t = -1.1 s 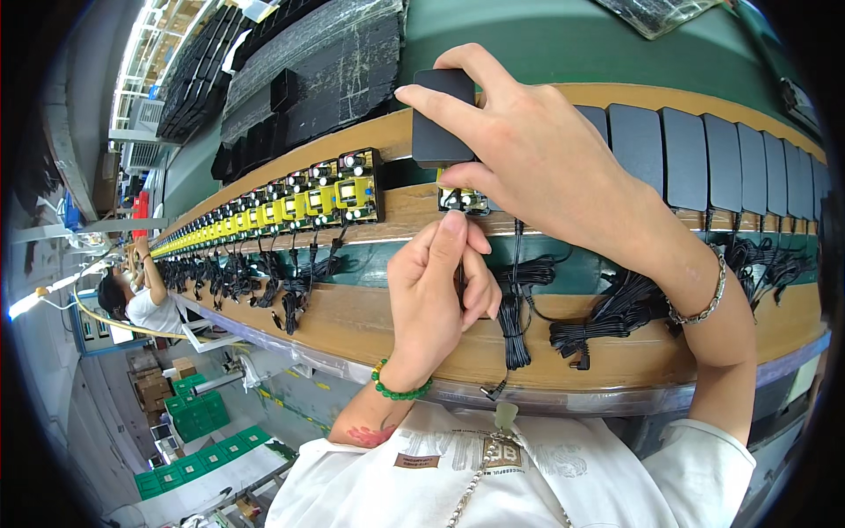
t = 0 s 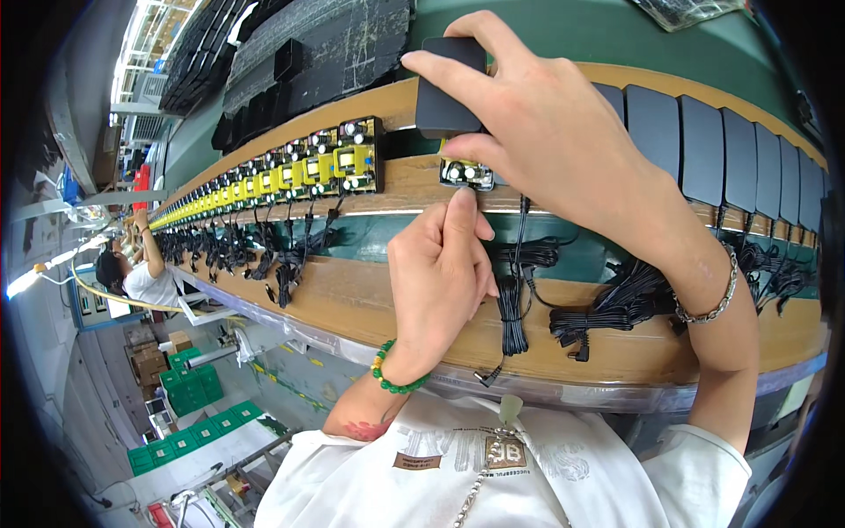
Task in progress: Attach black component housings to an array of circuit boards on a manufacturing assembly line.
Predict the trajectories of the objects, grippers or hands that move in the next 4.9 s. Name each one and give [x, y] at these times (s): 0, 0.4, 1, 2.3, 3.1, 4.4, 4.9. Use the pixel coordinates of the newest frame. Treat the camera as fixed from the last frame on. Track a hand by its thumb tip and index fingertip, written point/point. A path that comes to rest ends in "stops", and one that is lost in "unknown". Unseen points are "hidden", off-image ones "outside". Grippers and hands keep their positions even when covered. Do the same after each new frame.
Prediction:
black plastic housing cover: [450, 87] [460, 112] [453, 142] [353, 206] stops
black plastic housing cover: hidden hidden hidden [281, 64] [378, 110] [402, 101] [402, 101]
circuit board with black cable: [359, 156] [359, 156] [359, 156] hidden [410, 164] [426, 172] [423, 174]
left hand: [461, 196]/[482, 237] [464, 196]/[494, 232] [482, 201]/[517, 234] [306, 172]/[291, 151] [386, 232]/[376, 212] [413, 194]/[441, 222] [413, 198]/[440, 236]
right hand: [463, 138]/[447, 69] [482, 168]/[438, 92] [487, 176]/[446, 105] [364, 164]/outside [401, 139]/[346, 97] [435, 141]/[401, 98] [438, 149]/[386, 98]

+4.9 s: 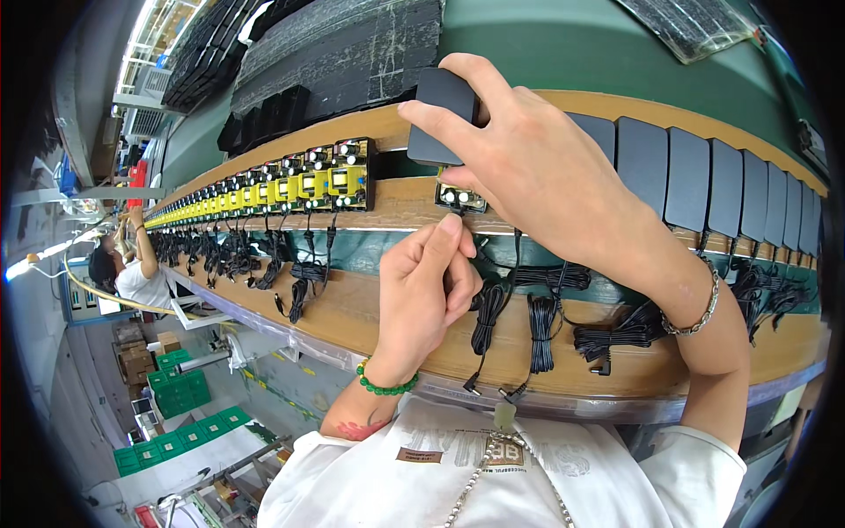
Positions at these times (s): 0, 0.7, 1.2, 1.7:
black plastic housing cover: [441, 116] [443, 112] [467, 163] [484, 164]
left hand: [446, 215]/[471, 254] [457, 218]/[482, 257] [469, 220]/[502, 247] [311, 155]/[312, 166]
right hand: [471, 167]/[426, 111] [473, 170]/[422, 107] [498, 203]/[445, 133] [522, 205]/[488, 122]

